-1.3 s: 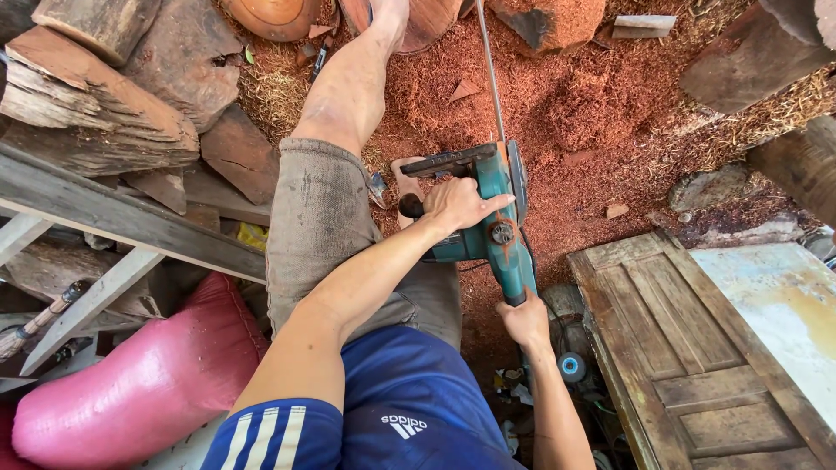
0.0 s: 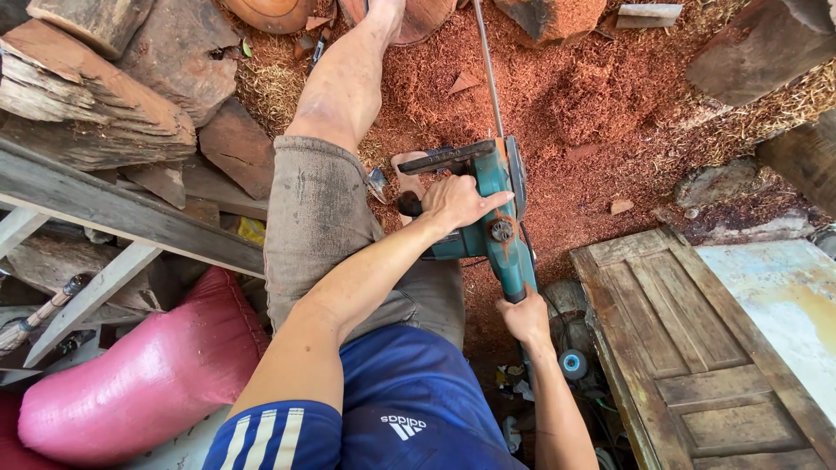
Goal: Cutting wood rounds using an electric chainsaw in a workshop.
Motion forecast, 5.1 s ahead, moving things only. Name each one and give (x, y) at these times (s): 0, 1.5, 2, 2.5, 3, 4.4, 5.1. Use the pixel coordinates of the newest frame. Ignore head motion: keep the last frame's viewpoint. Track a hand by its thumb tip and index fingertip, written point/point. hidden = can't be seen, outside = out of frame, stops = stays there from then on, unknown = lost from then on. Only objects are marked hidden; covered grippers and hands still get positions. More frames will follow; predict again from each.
teal electric chainsaw: (494, 191) (496, 187) (495, 186) (489, 188) (488, 188) (481, 178) (478, 178)
left hand: (511, 201)/(470, 209) (514, 197)/(473, 208) (513, 199)/(472, 208) (506, 201)/(470, 207) (504, 201)/(464, 207) (501, 189)/(461, 193) (496, 191)/(454, 194)
right hand: (501, 302)/(512, 295) (503, 301)/(514, 295) (500, 301)/(510, 294) (495, 301)/(507, 291) (491, 301)/(504, 290) (486, 292)/(500, 280) (481, 290)/(494, 282)

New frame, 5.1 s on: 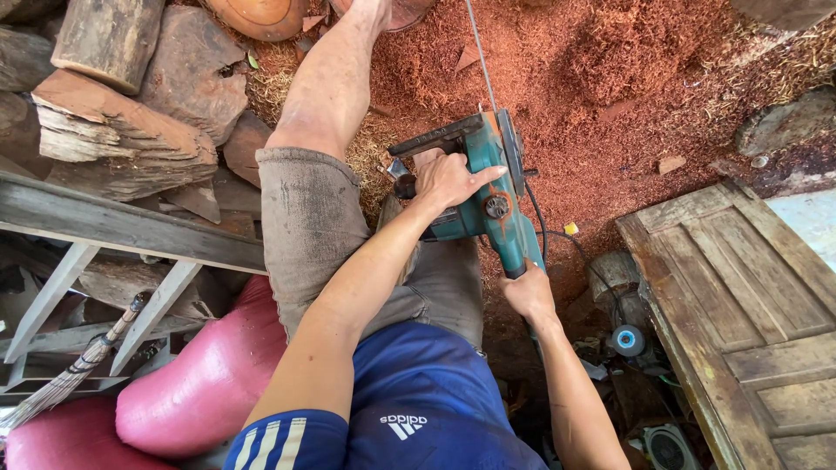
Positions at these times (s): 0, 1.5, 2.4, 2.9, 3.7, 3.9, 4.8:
teal electric chainsaw: (486, 163) (417, 155) (366, 115) (369, 122) (428, 168) (470, 191) (497, 167)
reddish round wood slab: (397, 8) (397, 8) outside outside outside stops
left hand: (504, 176)/(463, 183) (438, 189)/(420, 174) (378, 143)/(370, 138) (383, 147)/(374, 146) (432, 198)/(419, 191) (476, 234)/(458, 207) (506, 176)/(472, 191)
right hand: (503, 279)/(517, 269) (491, 119)/(502, 107) (349, 8)/outside outside (473, 242)/(489, 209) (493, 282)/(514, 254) (526, 287)/(546, 275)

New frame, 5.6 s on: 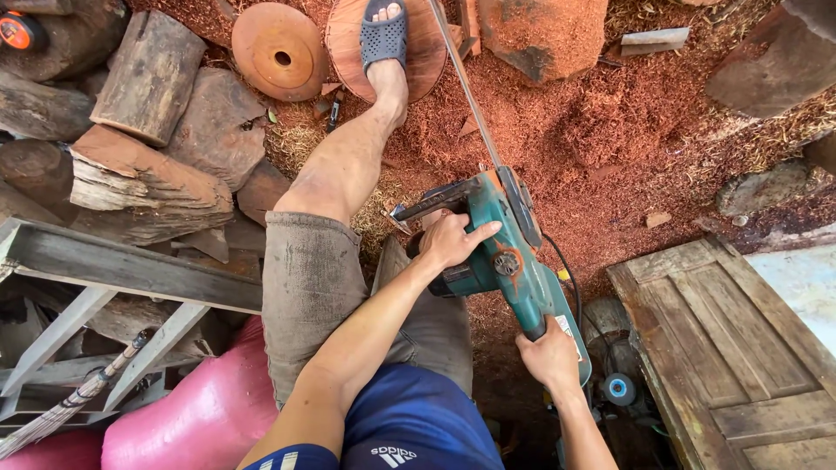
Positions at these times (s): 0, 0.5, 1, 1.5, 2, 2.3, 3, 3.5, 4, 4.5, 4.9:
teal electric chainsaw: (491, 218) (488, 215) (487, 217) (486, 216) (485, 215) (486, 215) (485, 216) (500, 249) (498, 184) (488, 131) (490, 133)
left hand: (497, 229)/(466, 242) (494, 224)/(462, 237) (493, 227)/(462, 240) (491, 227)/(460, 239) (490, 226)/(458, 237) (490, 226)/(459, 238) (490, 227)/(461, 237) (508, 273)/(481, 266) (512, 231)/(501, 205) (492, 164)/(478, 158) (372, 100)/(357, 101)
right hand: (521, 335)/(541, 324) (519, 331)/(539, 318) (517, 334)/(538, 320) (514, 334)/(532, 324) (511, 332)/(532, 319) (512, 332)/(533, 319) (510, 333)/(530, 321) (504, 351)/(525, 338) (456, 333)/(479, 313) (445, 323)/(470, 303) (434, 322)/(457, 301)

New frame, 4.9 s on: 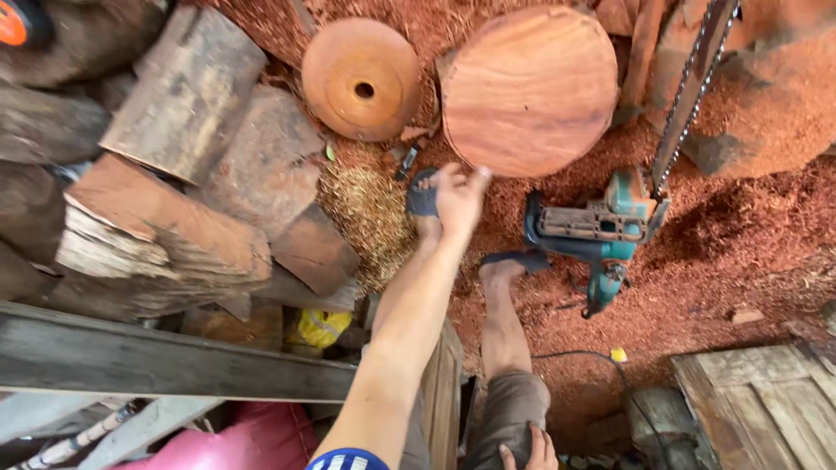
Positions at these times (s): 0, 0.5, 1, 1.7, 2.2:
reddish round wood slab: (529, 91) (515, 105) (570, 162) outside outside
left hand: (486, 173)/(458, 167) (463, 150)/(445, 145) (517, 211)/(516, 185) outside/(585, 468) (574, 395)/(581, 368)
right hand: (502, 444)/(533, 421) (490, 424)/(516, 412) (528, 427)/(553, 417) (577, 449)/(601, 437) outside

